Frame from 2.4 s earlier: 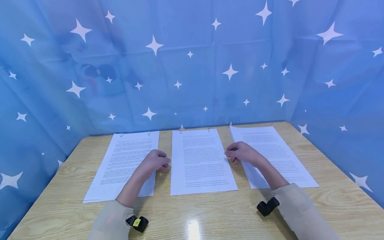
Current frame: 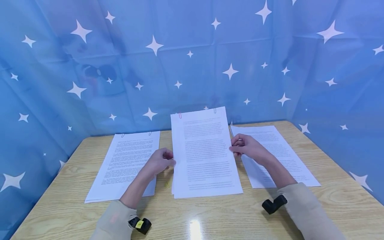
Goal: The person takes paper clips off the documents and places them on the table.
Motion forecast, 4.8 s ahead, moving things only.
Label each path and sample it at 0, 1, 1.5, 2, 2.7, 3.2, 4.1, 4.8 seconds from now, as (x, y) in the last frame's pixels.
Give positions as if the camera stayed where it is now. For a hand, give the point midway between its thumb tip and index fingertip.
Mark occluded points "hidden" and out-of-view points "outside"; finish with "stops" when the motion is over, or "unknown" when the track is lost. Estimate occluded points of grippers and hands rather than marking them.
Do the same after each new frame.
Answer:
stack of printed white pages: (203, 151) (205, 153) (211, 157) (211, 157) (209, 169) (207, 170) (210, 166) (209, 172)
pink paper clip: (180, 115) (180, 116) (188, 114) (186, 114) (183, 123) (183, 123) (182, 127) (175, 137)
green paper clip: (215, 111) (215, 111) (227, 114) (226, 111) (226, 122) (228, 122) (228, 121) (222, 125)
left hand: (179, 161) (183, 155) (186, 157) (184, 147) (182, 157) (182, 154) (179, 136) (178, 137)
right hand: (236, 147) (237, 142) (238, 143) (236, 139) (240, 149) (241, 156) (238, 151) (235, 153)

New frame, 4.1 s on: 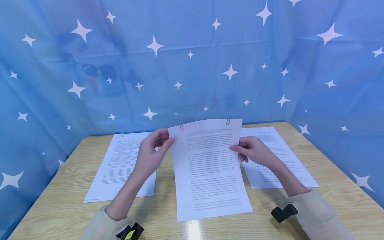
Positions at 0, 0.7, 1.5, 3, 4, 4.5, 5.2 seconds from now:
pink paper clip: (182, 127) (175, 137) (168, 136) (168, 156) (164, 176) (162, 180) (162, 184)
green paper clip: (228, 121) (222, 126) (222, 128) (228, 121) stops
left hand: (179, 137) (178, 137) (172, 134) (172, 156) (168, 175) (166, 177) (166, 171)

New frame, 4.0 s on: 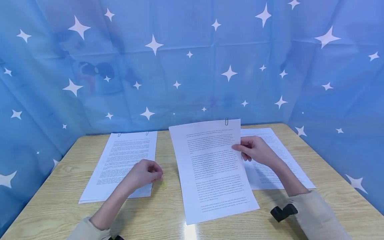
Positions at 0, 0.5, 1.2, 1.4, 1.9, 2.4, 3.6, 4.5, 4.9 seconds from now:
pink paper clip: (162, 177) (160, 180) (160, 185) stops
green paper clip: (226, 122) (226, 122) (225, 123) (225, 123) (225, 123) (224, 123) (221, 125) (220, 130) (222, 130)
left hand: (166, 176) (165, 178) (165, 172) (165, 168) (172, 156) (186, 144) (211, 126) (226, 129) (227, 129)

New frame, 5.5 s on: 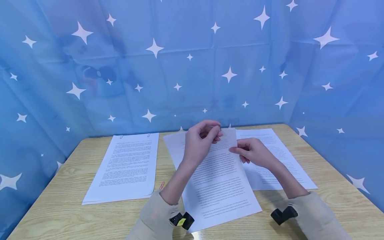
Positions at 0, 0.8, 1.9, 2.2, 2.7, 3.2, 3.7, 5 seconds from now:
green paper clip: (220, 129) (216, 133) (189, 152) (182, 155) (173, 162) (166, 171) (162, 175) (162, 180)
left hand: (225, 126) (221, 131) (194, 149) (186, 153) (178, 161) (171, 168) (166, 173) (168, 170)

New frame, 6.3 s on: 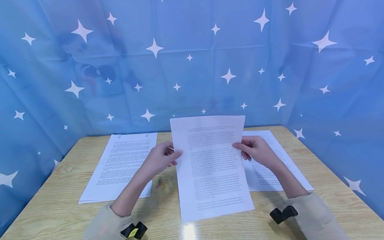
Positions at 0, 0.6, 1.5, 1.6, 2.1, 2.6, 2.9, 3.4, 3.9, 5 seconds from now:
stack of printed white pages: (211, 166) (210, 154) (201, 149) (201, 148) (202, 155) (200, 160) stops
left hand: (186, 153) (181, 161) (179, 151) (179, 152) (180, 156) (178, 160) (177, 161) (176, 160) (174, 156) (159, 158)
right hand: (239, 147) (240, 139) (234, 148) (233, 149) (233, 152) (229, 157) (229, 158) (230, 158) (232, 155) (210, 148)

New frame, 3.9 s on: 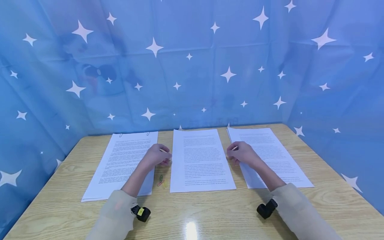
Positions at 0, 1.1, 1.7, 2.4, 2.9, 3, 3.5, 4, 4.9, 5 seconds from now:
left hand: (174, 154) (159, 156) (142, 160) (120, 160) (107, 162) (104, 164) (102, 168) (101, 167) unknown
right hand: (232, 153) (210, 147) (193, 151) (172, 157) (164, 159) (162, 160) (157, 164) stops

